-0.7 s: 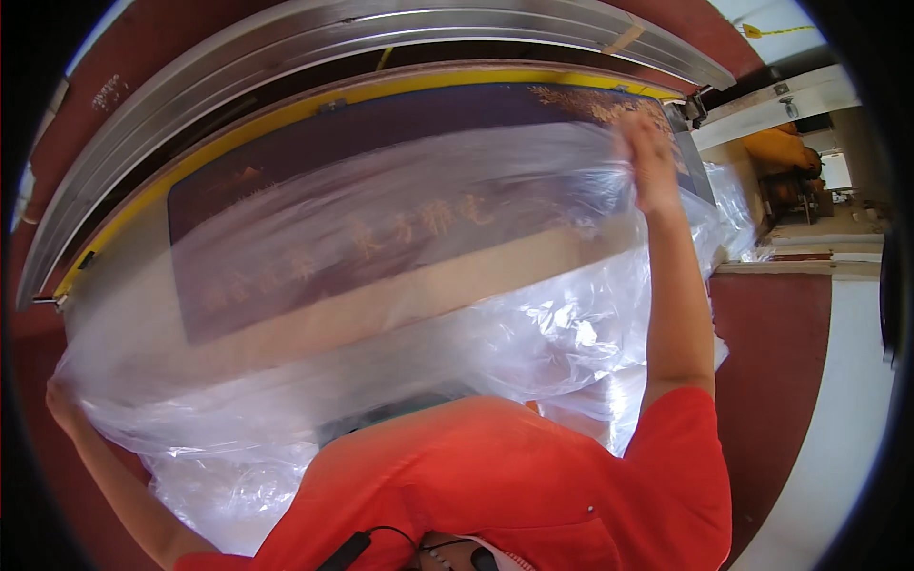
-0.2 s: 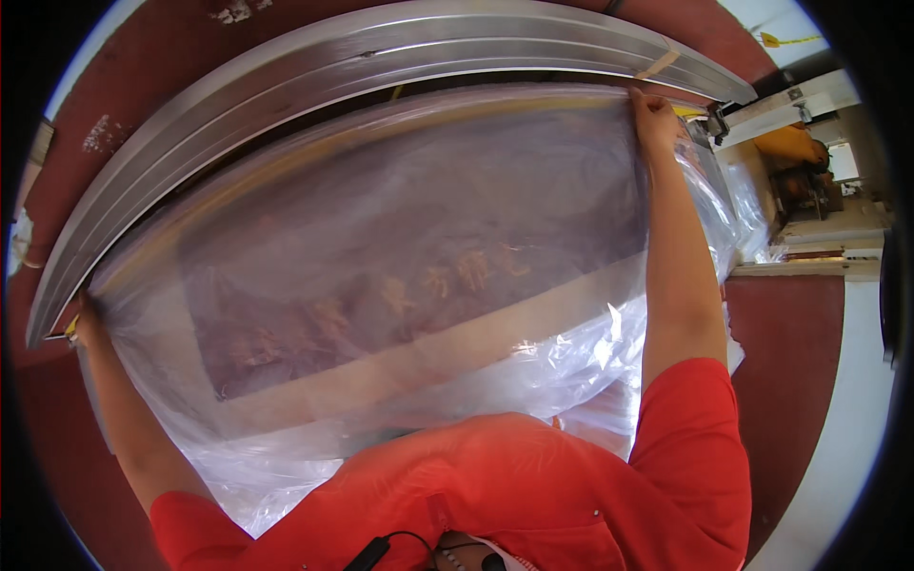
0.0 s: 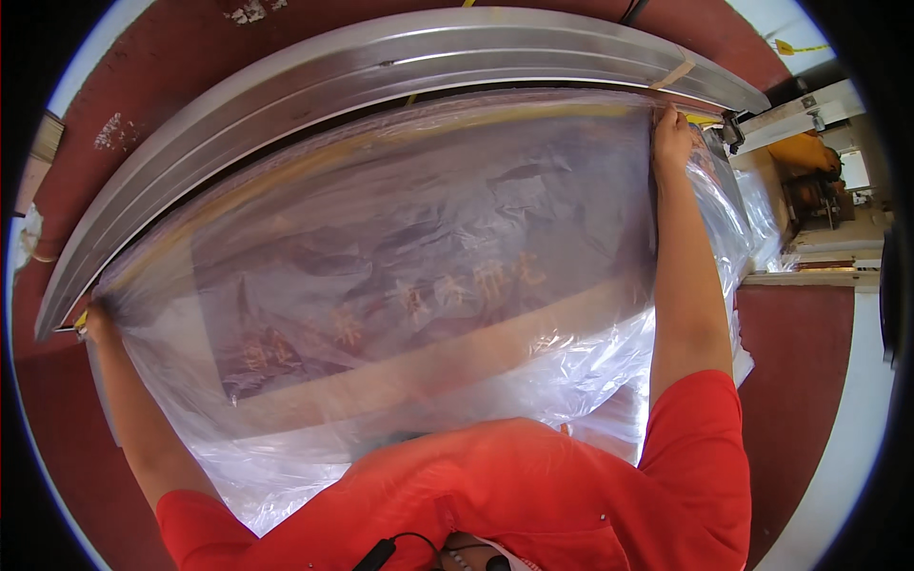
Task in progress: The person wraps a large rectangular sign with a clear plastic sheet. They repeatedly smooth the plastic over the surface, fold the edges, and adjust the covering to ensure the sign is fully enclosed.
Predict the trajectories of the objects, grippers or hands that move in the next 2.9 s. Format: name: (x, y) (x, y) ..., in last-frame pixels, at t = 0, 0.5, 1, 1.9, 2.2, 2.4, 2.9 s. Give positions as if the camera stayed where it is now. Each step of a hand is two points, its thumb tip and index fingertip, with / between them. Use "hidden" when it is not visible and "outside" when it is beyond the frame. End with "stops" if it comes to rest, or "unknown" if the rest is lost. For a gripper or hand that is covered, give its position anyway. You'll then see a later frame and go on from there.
clear plastic sheet: (414, 278) (408, 297) (436, 329) (485, 378) (470, 317) (443, 353) (341, 393)
left hand: (90, 297)/(95, 300) (82, 300)/(91, 299) (145, 259)/(146, 251) (93, 425)/(90, 425) (106, 314)/(105, 317) (113, 341)/(110, 345) (117, 349)/(115, 351)
right hand: (667, 104)/(664, 114) (648, 103)/(643, 111) (571, 145)/(566, 148) (750, 247)/(744, 227) (750, 207)/(768, 173) (697, 210)/(708, 185) (426, 259)/(409, 232)

